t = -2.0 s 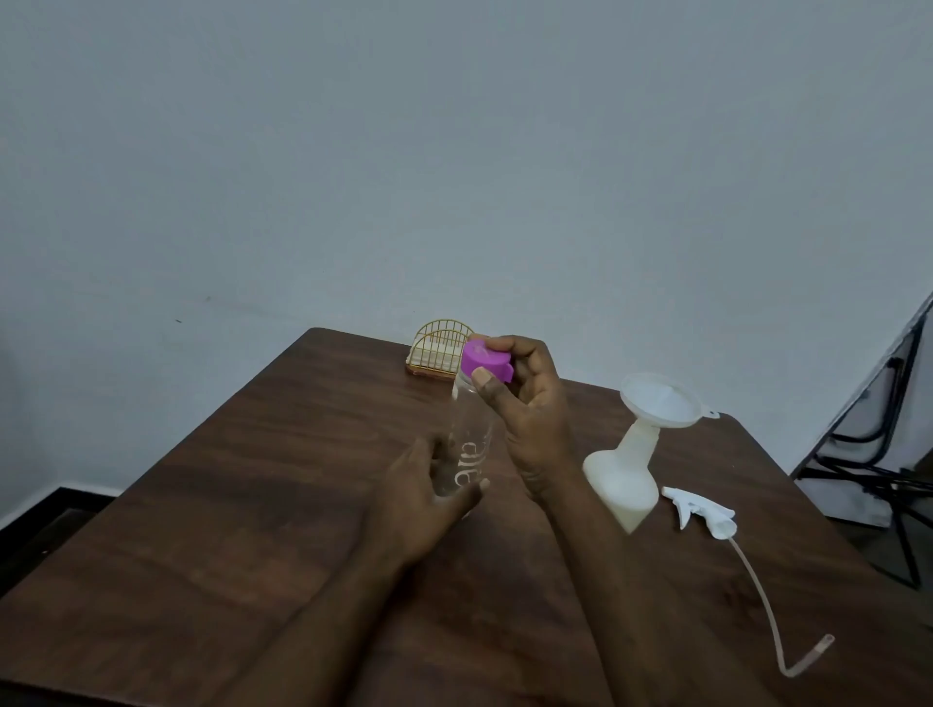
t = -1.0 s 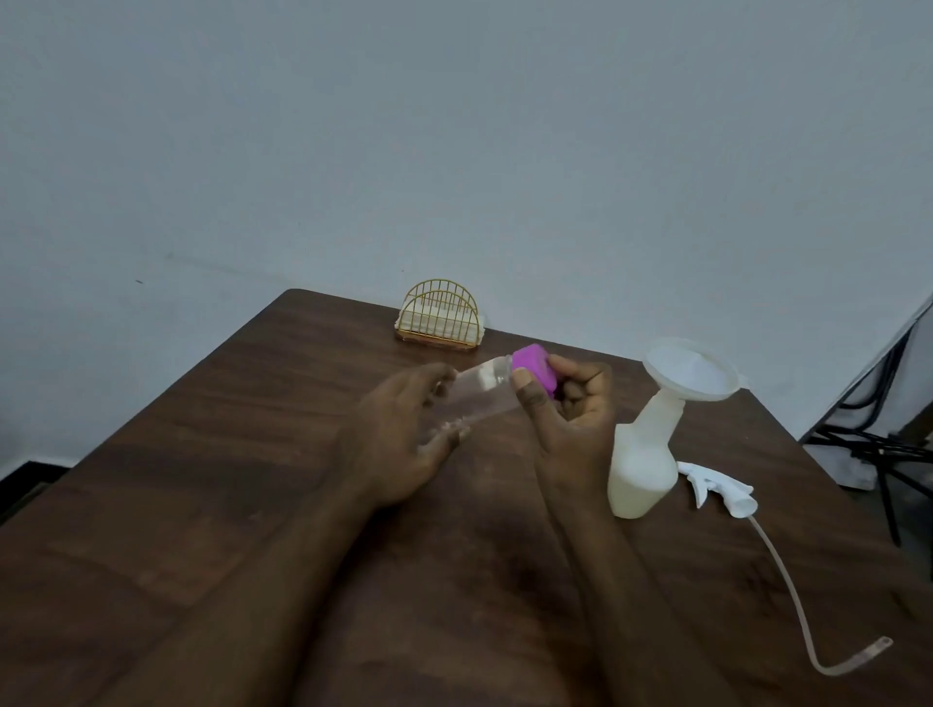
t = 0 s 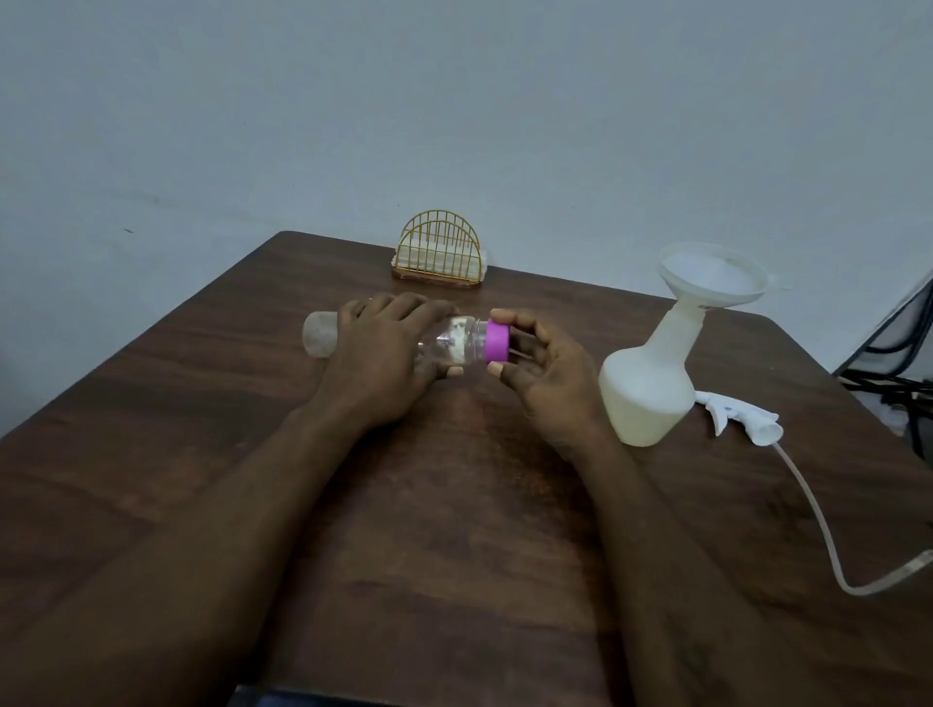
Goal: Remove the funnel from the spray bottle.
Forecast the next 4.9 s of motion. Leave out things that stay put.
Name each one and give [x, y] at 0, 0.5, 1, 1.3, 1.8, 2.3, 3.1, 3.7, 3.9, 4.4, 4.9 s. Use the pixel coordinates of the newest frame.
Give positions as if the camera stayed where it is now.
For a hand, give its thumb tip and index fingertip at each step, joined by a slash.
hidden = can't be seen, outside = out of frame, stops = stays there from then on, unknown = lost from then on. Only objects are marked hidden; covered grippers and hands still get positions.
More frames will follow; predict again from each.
clear plastic water bottle: [401, 338] [401, 339] [401, 334] [401, 338] [400, 337] [395, 336] [402, 338] [406, 344] [409, 337] [414, 329] [435, 302]
purple bottle cap: [497, 343] [493, 349] [493, 346] [491, 345] [490, 343] [487, 342] [493, 346] [498, 364] [499, 340] [504, 313] [450, 201]
left hand: [454, 358]/[449, 298] [456, 367]/[455, 305] [450, 362]/[449, 298] [452, 365]/[450, 303] [452, 363]/[449, 302] [453, 361]/[449, 299] [457, 368]/[456, 305] [461, 375]/[464, 315] [463, 361]/[460, 301] [475, 347]/[460, 287] [463, 311]/[436, 267]
right hand: [489, 369]/[494, 316] [503, 327]/[495, 334] [494, 374]/[497, 318] [491, 369]/[493, 317] [479, 377]/[504, 303] [484, 357]/[516, 305] [484, 354]/[498, 330] [504, 333]/[511, 331] [477, 360]/[500, 306] [484, 336]/[516, 293] [453, 371]/[488, 301]

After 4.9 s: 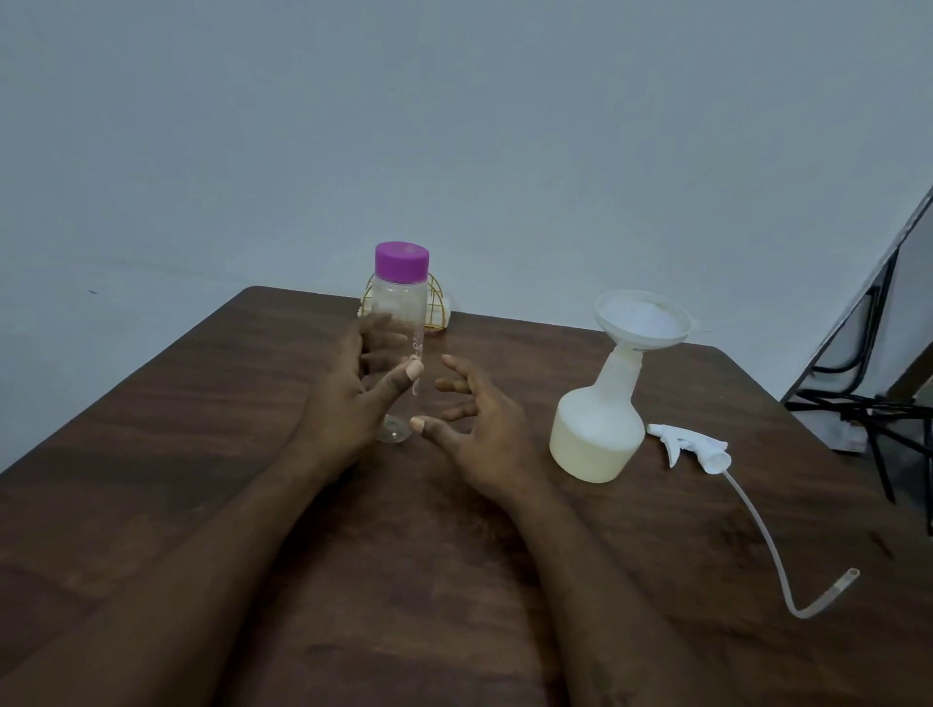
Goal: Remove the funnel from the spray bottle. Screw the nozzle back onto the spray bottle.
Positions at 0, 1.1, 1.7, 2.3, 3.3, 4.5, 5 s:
clear plastic water bottle: [394, 354] [433, 370] stops
purple bottle cap: [401, 262] [443, 274] stops
white plastic funnel: [641, 321] [641, 321] [641, 321] [660, 291] [511, 418] [501, 426] [501, 426]
white trigger nozzle with tube: [691, 445] [691, 445] [691, 445] [691, 445] [691, 445] [675, 441] [706, 320]
left hand: [419, 362]/[393, 321] [451, 417]/[381, 382] [612, 438]/[563, 394] [617, 454]/[576, 383] [454, 418]/[453, 412] [640, 450]/[585, 372] [637, 458]/[592, 380]
right hand: [413, 419]/[445, 350] [560, 457]/[563, 467] [752, 318]/[699, 355] [714, 297]/[703, 320] [533, 465]/[534, 460] [687, 451]/[695, 433] [725, 337]/[736, 318]

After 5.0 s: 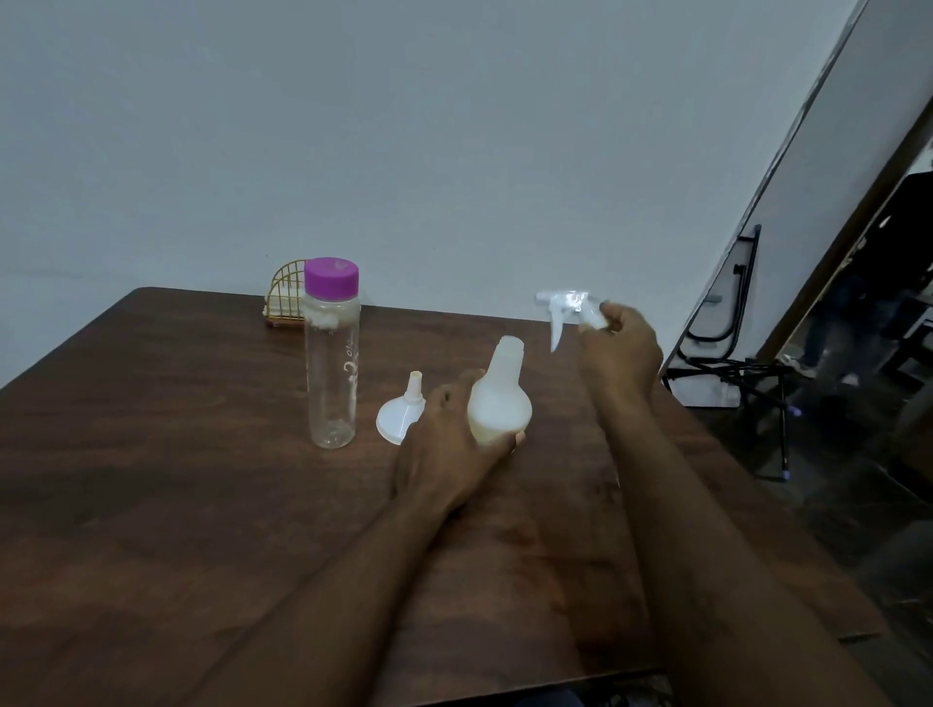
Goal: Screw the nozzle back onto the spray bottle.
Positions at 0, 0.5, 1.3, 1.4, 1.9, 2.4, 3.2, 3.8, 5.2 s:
white trigger nozzle with tube: [574, 309] [693, 164] [654, 218] [660, 217] [670, 205] [664, 190] [517, 314] [517, 320] [532, 322]
right hand: [587, 323]/[597, 307] [651, 201]/[661, 177] [619, 236]/[637, 218] [623, 235]/[639, 217] [645, 227]/[653, 205] [644, 219]/[648, 187] [519, 345]/[517, 327] [513, 359]/[518, 336] [507, 352]/[521, 333]

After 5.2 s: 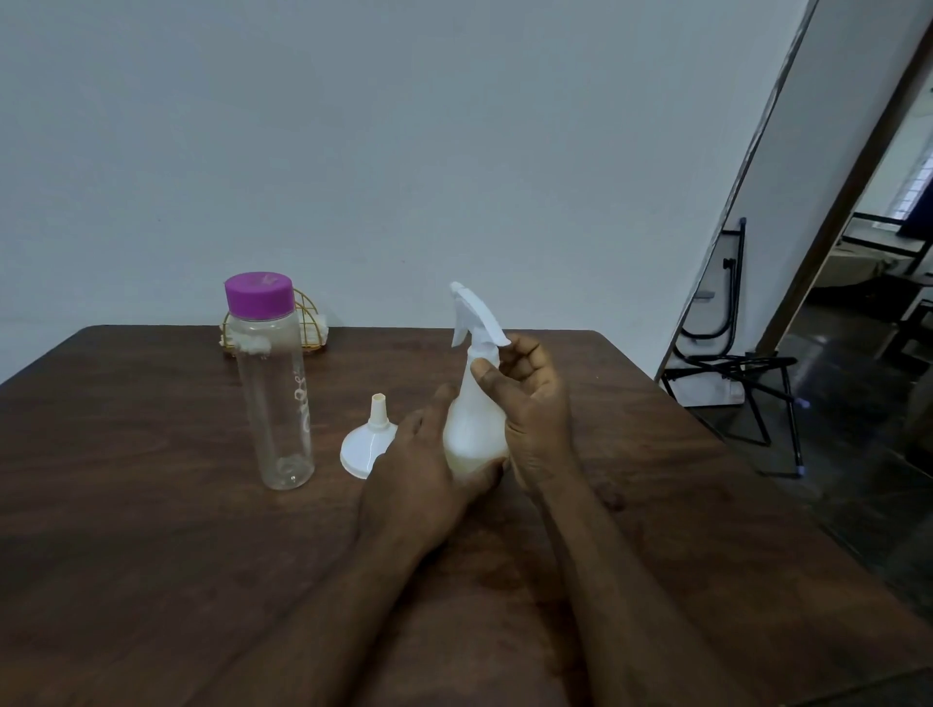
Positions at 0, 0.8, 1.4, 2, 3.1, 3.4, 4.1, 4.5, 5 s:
left hand: [506, 458]/[449, 378] [505, 457]/[452, 381] [505, 458]/[453, 381] [512, 466]/[457, 383] [515, 468]/[461, 388] [513, 472]/[482, 402] [494, 469]/[459, 416] [498, 462]/[465, 403] [498, 468]/[447, 396]
right hand: [473, 361]/[489, 338] [485, 355]/[466, 349] [488, 347]/[463, 351] [483, 354]/[476, 357] [470, 360]/[471, 355] [488, 358]/[465, 367] [478, 359]/[495, 392] [476, 360]/[488, 389] [446, 395]/[467, 388]

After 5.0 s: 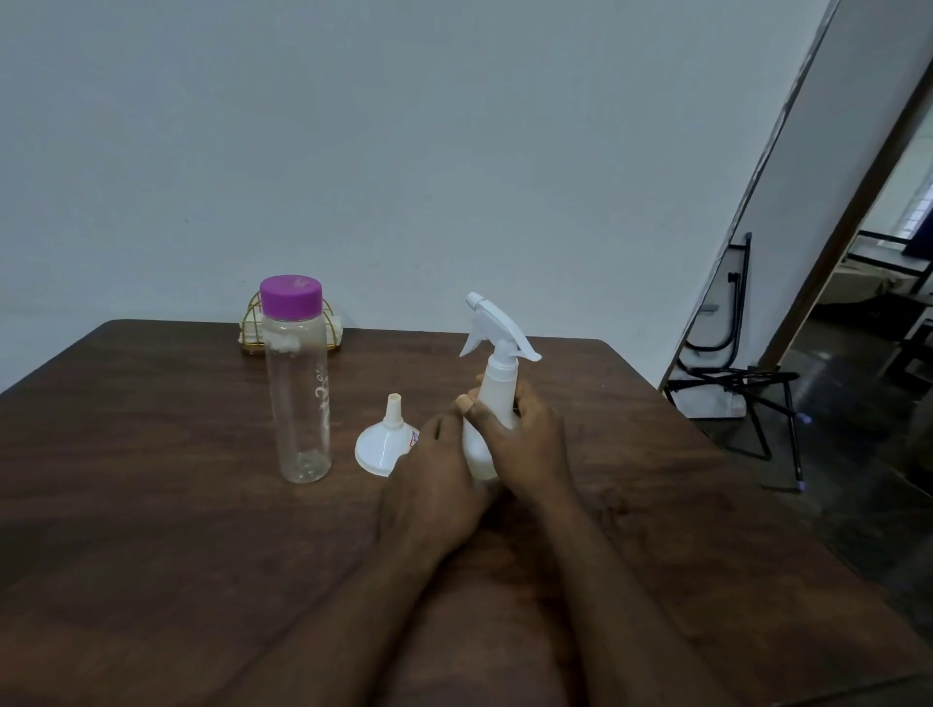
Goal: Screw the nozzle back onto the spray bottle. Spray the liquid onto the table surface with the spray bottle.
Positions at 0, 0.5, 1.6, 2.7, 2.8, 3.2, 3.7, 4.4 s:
clear plastic water bottle: [299, 395] [299, 395] [321, 350] [377, 284] stops
purple bottle cap: [292, 296] [292, 296] [316, 268] [375, 229] stops
white plastic funnel: [388, 442] [388, 442] [386, 400] [438, 315] [437, 315] [430, 333] stops
left hand: [508, 471]/[460, 400] [449, 464]/[442, 432] [346, 394]/[309, 360] [384, 321]/[353, 303] [388, 320]/[351, 303] [375, 341]/[347, 327] [358, 399]/[342, 371] [458, 426]/[419, 379]
right hand: [461, 398]/[480, 392] [474, 392]/[499, 398] [370, 403]/[408, 360] [394, 321]/[442, 324] [398, 322]/[442, 323] [393, 342]/[430, 323] [380, 404]/[374, 391] [476, 345]/[528, 331]

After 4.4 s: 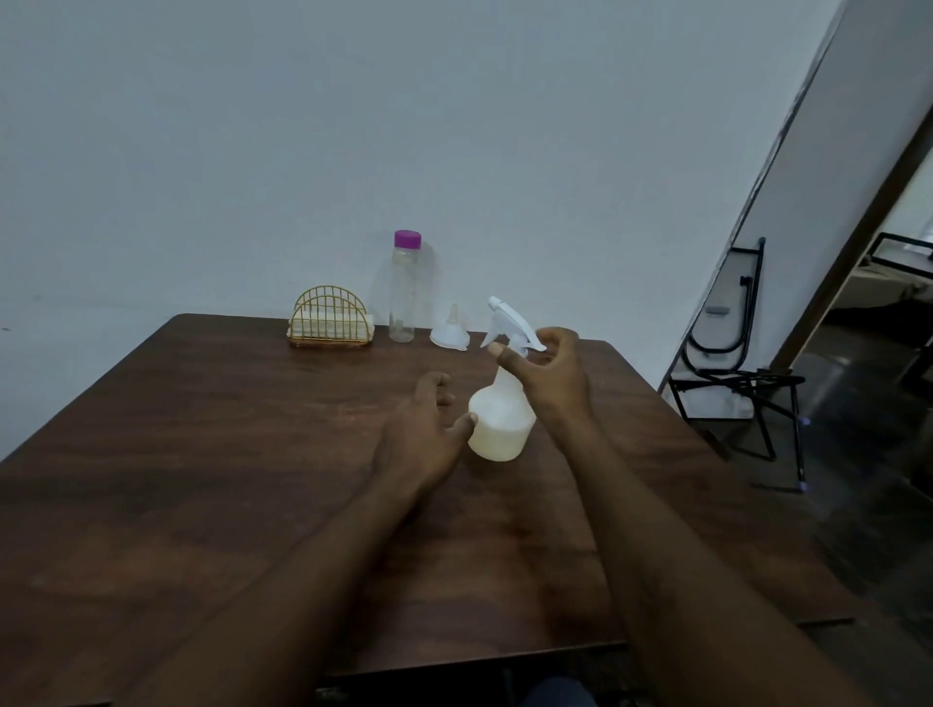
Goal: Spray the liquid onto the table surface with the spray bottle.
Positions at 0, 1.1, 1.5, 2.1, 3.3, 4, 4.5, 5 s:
translucent white spray bottle: [501, 417] [621, 488] [639, 535] [672, 527] [600, 542] [721, 560] [705, 579] [683, 584]
white trigger nozzle with tube: [513, 325] [533, 383] [548, 425] [580, 414] [495, 435] [597, 457] [581, 471] [561, 474]
left hand: [475, 410]/[444, 372] [442, 448]/[424, 404] [422, 465]/[402, 438] [422, 465]/[400, 442] [308, 459]/[312, 434] [372, 455]/[370, 420] [368, 452]/[356, 427] [380, 458]/[369, 425]
right hand: [492, 345]/[535, 334] [505, 394]/[497, 392] [523, 446]/[516, 426] [539, 445]/[555, 427] [456, 478]/[480, 469] [566, 504]/[574, 481] [549, 517]/[534, 479] [524, 517]/[534, 501]

